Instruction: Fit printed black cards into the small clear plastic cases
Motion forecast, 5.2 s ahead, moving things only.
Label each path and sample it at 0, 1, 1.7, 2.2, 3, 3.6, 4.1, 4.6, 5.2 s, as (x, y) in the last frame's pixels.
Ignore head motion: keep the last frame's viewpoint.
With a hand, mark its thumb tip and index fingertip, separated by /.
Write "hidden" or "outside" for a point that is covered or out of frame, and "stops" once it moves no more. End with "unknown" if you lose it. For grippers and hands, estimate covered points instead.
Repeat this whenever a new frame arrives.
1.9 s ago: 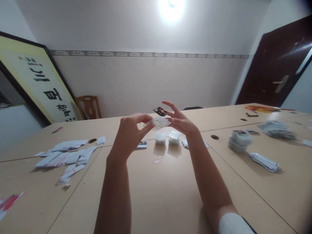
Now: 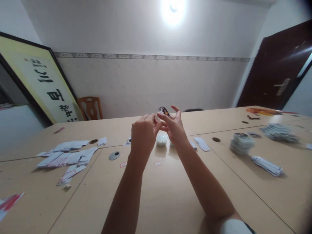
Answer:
small clear plastic case: (161, 119) (159, 117) (156, 115) (158, 115) (156, 121) (159, 120) (162, 121) (165, 125) (169, 127)
printed black card: (164, 110) (162, 104) (163, 109) (167, 108) (165, 104) (172, 113) (171, 113) (168, 119) (175, 121)
left hand: (155, 120)/(157, 124) (138, 109)/(140, 110) (156, 118)/(156, 114) (159, 119)/(159, 117) (155, 121)/(150, 111) (162, 121)/(156, 111) (161, 118)/(157, 113) (164, 119)/(160, 115) (162, 118)/(163, 117)
right hand: (158, 114)/(172, 104) (168, 110)/(171, 104) (161, 114)/(173, 107) (161, 112)/(177, 105) (163, 121)/(180, 94) (171, 110)/(173, 111) (172, 109)/(172, 110) (170, 115)/(163, 113) (173, 116)/(173, 119)

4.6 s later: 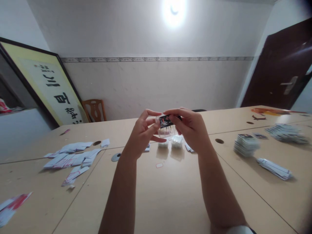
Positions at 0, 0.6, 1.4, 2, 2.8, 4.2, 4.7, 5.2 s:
printed black card: (168, 121) (174, 123) (176, 124) (176, 124) (175, 124) (174, 124) (173, 124) (168, 122)
right hand: (171, 117)/(163, 115) (172, 118)/(173, 121) (175, 119)/(174, 122) (174, 120)/(173, 122) (174, 120)/(173, 122) (172, 119)/(172, 121) (171, 119)/(171, 121) (172, 116)/(168, 120)

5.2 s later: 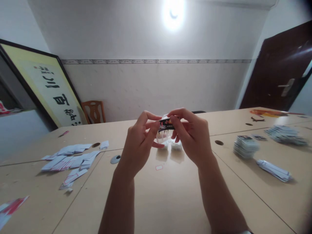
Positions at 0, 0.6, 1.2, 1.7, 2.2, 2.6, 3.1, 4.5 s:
printed black card: (169, 124) (169, 125) (164, 122) (165, 122) (167, 123) (168, 124) (167, 124) (163, 120)
left hand: (163, 123)/(162, 123) (164, 122)/(162, 123) (154, 118)/(155, 119) (157, 121)/(155, 120) (159, 121)/(158, 121) (162, 122)/(160, 123) (161, 122)/(160, 122) (156, 119)/(153, 119)
right hand: (172, 118)/(169, 122) (176, 116)/(172, 117) (174, 119)/(179, 126) (177, 118)/(179, 125) (179, 120)/(180, 126) (180, 121)/(181, 127) (176, 119)/(181, 125) (177, 124)/(172, 121)

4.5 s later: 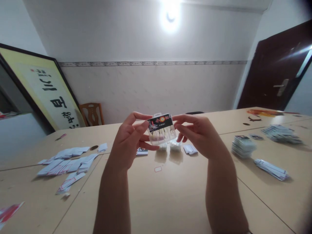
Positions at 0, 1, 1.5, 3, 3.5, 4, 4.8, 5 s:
small clear plastic case: (161, 129) (163, 130) (213, 126) (252, 135) hidden hidden hidden hidden
printed black card: (160, 122) (162, 128) (212, 124) (252, 133) hidden hidden hidden hidden
stack of labeled clear plastic cases: (243, 147) (243, 147) (243, 147) (252, 142) (268, 135) (279, 133) (280, 139) (280, 139)
left hand: (153, 121)/(150, 121) (143, 114)/(137, 114) (143, 117)/(138, 116) (149, 120)/(144, 116) (155, 121)/(152, 118) (171, 125)/(167, 122) (112, 121)/(96, 110) (80, 128)/(63, 121)
right hand: (174, 126)/(170, 123) (160, 134)/(165, 125) (209, 126)/(219, 122) (235, 151)/(234, 146) (252, 145)/(252, 143) (262, 146)/(259, 144) (204, 134)/(205, 132) (170, 144)/(168, 141)

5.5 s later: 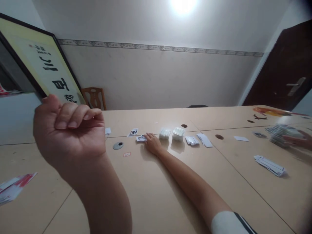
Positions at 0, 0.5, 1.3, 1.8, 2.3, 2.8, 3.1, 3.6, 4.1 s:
printed black card with white backing: (143, 138) (144, 137) (145, 137) (146, 122) (142, 120) (159, 127) (163, 124) (167, 118) (169, 119)
left hand: (58, 101)/(53, 124) (53, 97)/(56, 105) (59, 101)/(54, 109) (118, 103)/(114, 99) (148, 117)/(146, 112) (165, 125)/(161, 121) (163, 122)/(160, 108) (170, 119)/(173, 117) (175, 122)/(177, 126)
right hand: (146, 141)/(143, 136) (149, 140)/(145, 138) (148, 139)/(147, 142) (150, 124)/(147, 123) (152, 121)/(149, 112) (169, 120)/(170, 125) (174, 117)/(175, 123) (175, 114)/(174, 118) (170, 116)/(171, 121)

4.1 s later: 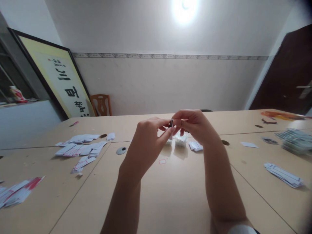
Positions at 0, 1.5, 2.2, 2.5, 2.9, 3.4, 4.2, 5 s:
printed black card with white backing: (170, 125) (172, 125) (173, 126) (174, 127) (177, 125) (176, 127) (178, 126) (175, 125)
left hand: (175, 128)/(179, 131) (172, 127)/(176, 134) (172, 127)/(180, 131) (171, 128)/(174, 137) (174, 127)/(182, 132) (178, 129)/(181, 134) (177, 127)/(187, 127) (175, 123)/(178, 124)
right hand: (171, 121)/(172, 127) (172, 128)/(174, 131) (175, 129)/(173, 132) (175, 128)/(174, 132) (179, 128)/(178, 129) (179, 126)/(180, 128) (179, 128)/(180, 131) (179, 129)/(181, 131)

